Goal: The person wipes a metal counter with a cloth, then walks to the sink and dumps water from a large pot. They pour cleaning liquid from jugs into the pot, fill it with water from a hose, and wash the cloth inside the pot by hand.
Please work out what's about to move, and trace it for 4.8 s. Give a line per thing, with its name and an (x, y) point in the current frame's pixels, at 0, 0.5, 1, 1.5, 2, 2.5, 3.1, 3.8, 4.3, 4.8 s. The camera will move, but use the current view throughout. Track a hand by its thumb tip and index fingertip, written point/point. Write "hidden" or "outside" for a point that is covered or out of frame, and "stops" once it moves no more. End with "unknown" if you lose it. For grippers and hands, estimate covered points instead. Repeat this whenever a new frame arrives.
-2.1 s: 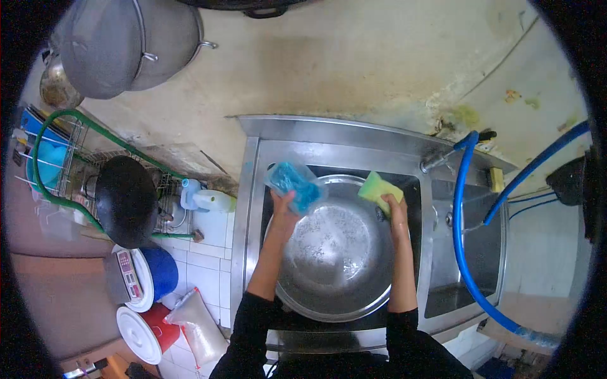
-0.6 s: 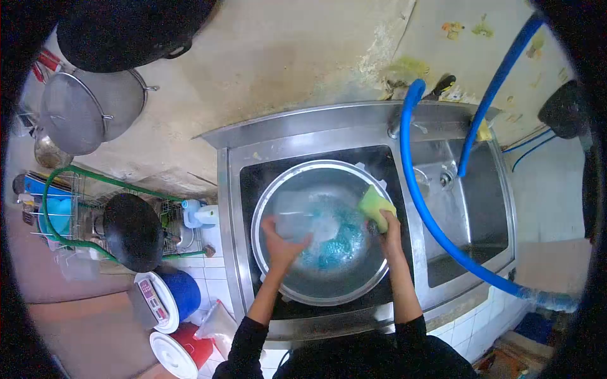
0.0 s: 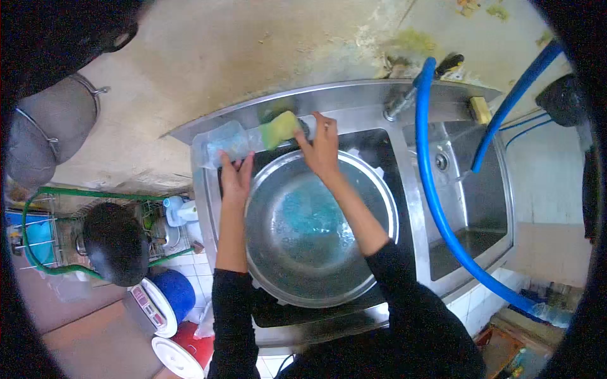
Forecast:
dark green scouring cloth: hidden hidden hidden hidden (409, 166) (415, 169) (399, 174) (381, 171) (391, 179) (400, 193)
left hand: (218, 152)/(230, 151) (285, 241)/(286, 234) (322, 291)/(326, 286) (339, 294)/(339, 288) (431, 223)/(422, 207) (447, 191)/(444, 181) (433, 173)/(429, 171) (383, 173)/(393, 176) (402, 170)/(408, 173) (431, 180)/(441, 190)
right hand: (299, 131)/(315, 118) (423, 219)/(428, 212) (399, 216)/(400, 206) (419, 216)/(416, 213) (449, 177)/(442, 172) (475, 170)/(465, 166) (466, 174)/(455, 167) (448, 189)/(446, 186) (469, 171)/(461, 186) (453, 183)/(452, 190)

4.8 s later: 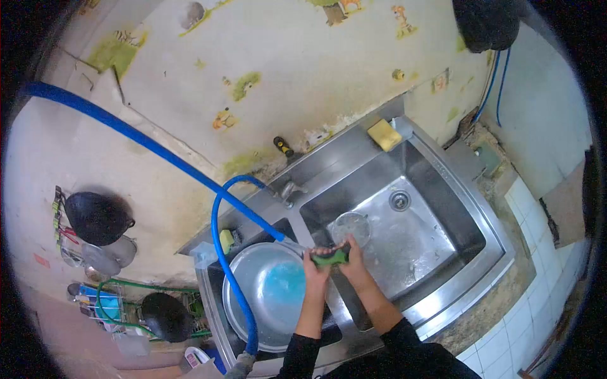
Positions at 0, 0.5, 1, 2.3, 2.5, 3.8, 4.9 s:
dark green scouring cloth: (330, 257) (314, 248) (342, 258) (270, 302) stops
jug of blue liquid: (216, 300) (216, 300) (216, 300) (216, 300) (216, 300) (226, 313) outside
left hand: (310, 246)/(315, 252) (302, 248)/(310, 243) (323, 251)/(327, 254) (205, 377)/(206, 374) outside (192, 367)/(196, 368) (209, 362)/(225, 360)
right hand: (348, 236)/(344, 244) (298, 254)/(300, 251) (359, 243)/(350, 248) (272, 299)/(274, 291) (205, 319)/(207, 317) (220, 320)/(228, 318) outside/(150, 374)

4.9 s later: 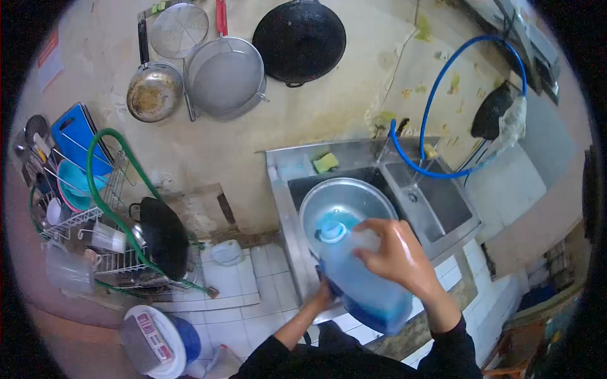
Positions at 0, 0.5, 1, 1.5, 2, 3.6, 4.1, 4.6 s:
jug of blue liquid: (365, 280) (400, 274) (404, 270) (408, 251) (346, 198) (225, 282) stops
jug of yellow liquid: (226, 253) (226, 253) (226, 253) (226, 253) (226, 253) (226, 253) (237, 250) (257, 237)
left hand: (330, 269)/(341, 268) (372, 266)/(388, 268) (375, 264)/(393, 266) (372, 245)/(389, 248) (305, 224)/(315, 221) (191, 328)/(197, 331) (189, 321)/(194, 324) (233, 248)/(243, 246)
right hand: (363, 253)/(364, 235) (381, 227)/(382, 221) (382, 225)/(384, 222) (407, 211)/(406, 201) (366, 183)/(363, 148) (220, 276)/(225, 273) (241, 244)/(240, 246) (261, 224)/(271, 227)

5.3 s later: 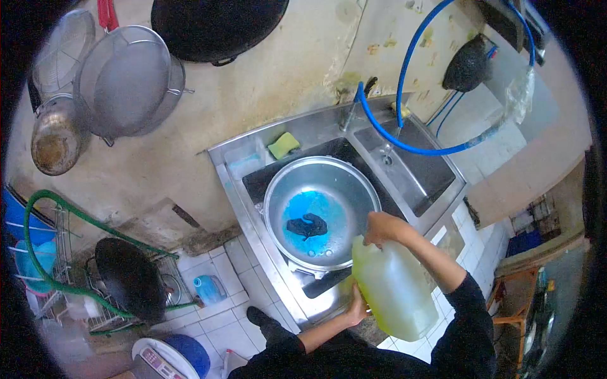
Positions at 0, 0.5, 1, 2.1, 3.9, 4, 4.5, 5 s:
jug of yellow liquid: (393, 287) (394, 269) (395, 244) hidden (226, 284) stops
blue water hose: (409, 52) (409, 52) (409, 52) (409, 52) outside (334, 0) (378, 14) (460, 63)
left hand: (352, 280)/(372, 285) (357, 273)/(377, 277) (352, 243)/(358, 239) unknown
right hand: (367, 243)/(373, 234) (363, 233)/(370, 231) (402, 222)/(410, 212) unknown

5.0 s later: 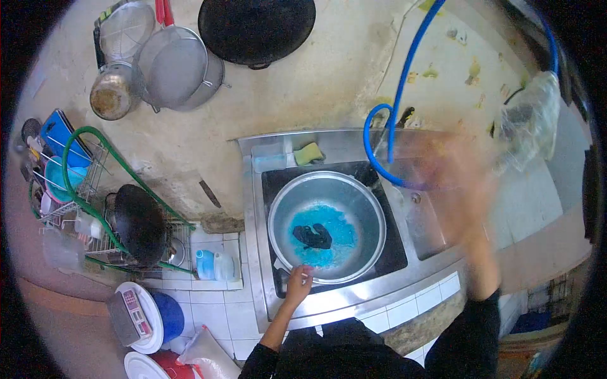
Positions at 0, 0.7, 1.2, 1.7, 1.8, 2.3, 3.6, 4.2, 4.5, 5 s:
dark green scouring cloth: (312, 237) (312, 237) (312, 237) (312, 237) (312, 237) (312, 237) (330, 225) (348, 214) (347, 211) (348, 209)
blue water hose: (408, 62) (415, 49) (375, 48) (384, 68) (386, 72) (368, 123) stops
left hand: (309, 277)/(310, 268) (303, 272)/(303, 269) (297, 275)/(298, 273) (312, 274)/(312, 272) (313, 274)/(313, 271) (319, 255)/(319, 253) (329, 220)/(326, 219) (342, 209)/(344, 213) (342, 208)/(340, 212) (345, 199)/(351, 206)
right hand: (420, 188)/(423, 167) (385, 109)/(398, 113) (347, 112)/(354, 113) (369, 148)/(374, 148) (376, 153)/(380, 150) (368, 207)/(374, 200) (332, 212)/(331, 212) (351, 202)/(353, 210) (353, 204)/(354, 201) (347, 200)/(350, 202)

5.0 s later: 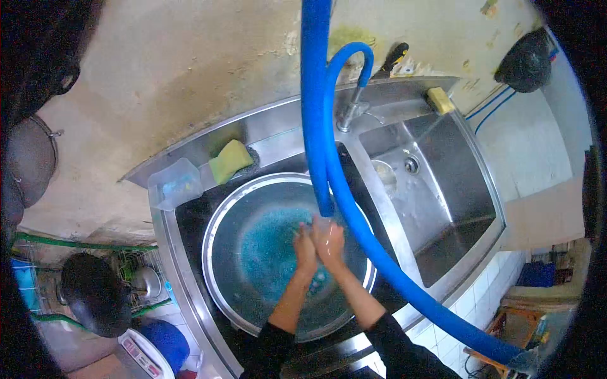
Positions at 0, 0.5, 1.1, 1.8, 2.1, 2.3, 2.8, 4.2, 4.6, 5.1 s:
dark green scouring cloth: (314, 230) (307, 226) (305, 228) (311, 229) (302, 225) (305, 224) (305, 231) (304, 233) (320, 237) (311, 239)
left hand: (306, 221)/(317, 229) (289, 210)/(297, 215) (302, 224)/(309, 227) (302, 230)/(306, 228) (301, 221)/(301, 223) (301, 223)/(309, 232) (307, 253)/(305, 233) (305, 230)/(313, 232) (305, 240)/(305, 234) (312, 231)/(312, 232)
right hand: (308, 226)/(314, 225) (306, 235)/(312, 235) (306, 227)/(315, 236) (319, 215)/(321, 210) (309, 234)/(314, 238) (312, 230)/(312, 245) (308, 241)/(305, 226) (307, 228)/(316, 230) (310, 223)/(315, 228) (309, 221)/(317, 224)

